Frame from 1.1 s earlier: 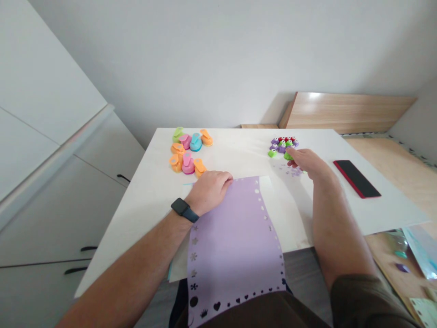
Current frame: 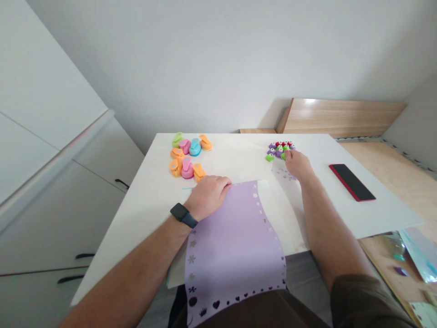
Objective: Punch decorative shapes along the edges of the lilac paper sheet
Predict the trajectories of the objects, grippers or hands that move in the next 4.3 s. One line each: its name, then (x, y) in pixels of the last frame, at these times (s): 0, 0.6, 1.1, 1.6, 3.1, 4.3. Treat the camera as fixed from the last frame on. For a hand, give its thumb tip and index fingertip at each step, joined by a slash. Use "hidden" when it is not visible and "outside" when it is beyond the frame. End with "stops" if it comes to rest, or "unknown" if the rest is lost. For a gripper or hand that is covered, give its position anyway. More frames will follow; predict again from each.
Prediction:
right hand: (285, 151)/(283, 159) (273, 155)/(279, 152) (269, 156)/(283, 145) (263, 153)/(283, 141) (266, 147)/(285, 140) (273, 149)/(290, 141)

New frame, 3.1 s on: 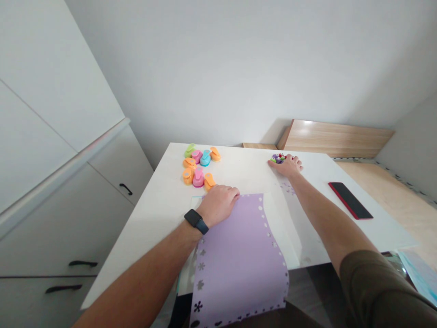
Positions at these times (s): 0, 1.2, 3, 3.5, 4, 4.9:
right hand: (270, 161)/(287, 157) (276, 164)/(292, 158) (282, 170)/(295, 157) stops

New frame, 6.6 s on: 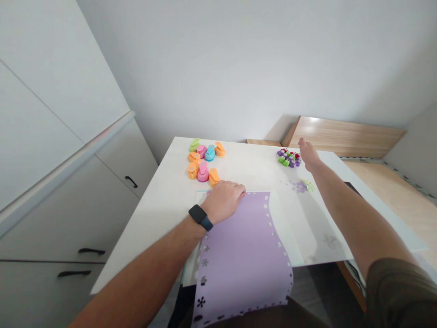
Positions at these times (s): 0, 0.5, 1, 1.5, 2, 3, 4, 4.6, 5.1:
orange lever paper punch: (214, 177) (214, 177) (214, 177) (250, 167) (268, 175) (259, 183) (259, 186) stops
left hand: (245, 194)/(243, 196) (244, 194)/(242, 197) (242, 195)/(242, 198) (239, 191)/(239, 195) stops

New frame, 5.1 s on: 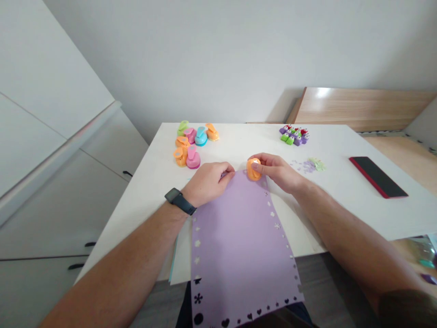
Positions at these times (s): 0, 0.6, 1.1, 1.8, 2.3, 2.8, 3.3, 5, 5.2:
orange lever paper punch: (254, 169) (254, 169) (255, 170) (262, 159) (267, 155) (267, 155) (263, 157) hidden (280, 149)
right hand: (253, 164)/(248, 165) (252, 164)/(249, 166) (250, 167)/(250, 164) (261, 153)/(259, 157) (270, 144)/(267, 153) (268, 146)/(265, 153) (263, 150)/(260, 157) unknown

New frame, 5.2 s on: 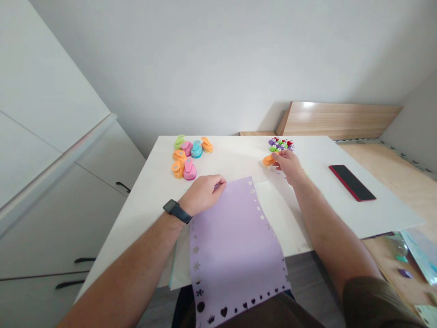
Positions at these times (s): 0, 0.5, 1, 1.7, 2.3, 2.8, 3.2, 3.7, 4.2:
lilac paper sheet: (236, 244) (232, 255) (230, 256) (230, 253) (230, 255) (218, 260) (215, 267) (220, 257) (226, 234)
orange lever paper punch: (269, 160) (261, 160) (264, 156) (273, 155) (275, 156) (283, 150) (281, 151) (277, 153) (276, 154)
left hand: (226, 185)/(226, 188) (229, 201)/(230, 205) (229, 201)/(230, 205) (228, 200)/(229, 205) (229, 201)/(229, 206) (221, 211)/(219, 215) (223, 220)/(220, 224) (225, 215)/(222, 218) (219, 186)/(220, 185)
right hand: (272, 154)/(276, 155) (265, 154)/(269, 157) (270, 150)/(269, 155) (274, 151)/(269, 156) (279, 149)/(274, 152) (290, 145)/(287, 149) (288, 146)/(287, 151) (285, 146)/(284, 153) (284, 147)/(283, 154)

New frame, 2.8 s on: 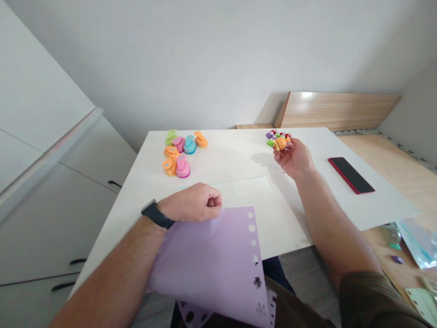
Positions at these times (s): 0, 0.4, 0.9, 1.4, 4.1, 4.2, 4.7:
lilac paper sheet: (213, 262) (211, 270) (215, 259) (222, 235) (195, 238) (218, 233) (243, 254)
orange lever paper punch: (281, 144) (279, 145) (274, 147) (273, 148) (267, 153) stops
stack of white and pastel paper sheets: (231, 223) (231, 223) (231, 223) (231, 223) (231, 223) (231, 223) (236, 231)
left hand: (216, 210)/(215, 214) (218, 220)/(215, 224) (220, 215)/(218, 218) (213, 184)/(214, 183) (220, 183)/(221, 179) (219, 184)/(222, 182) (228, 196)/(224, 187)
right hand: (288, 139)/(284, 143) (286, 139)/(285, 145) (282, 140)/(282, 147) (282, 141)/(281, 148) (276, 145)/(273, 149) stops

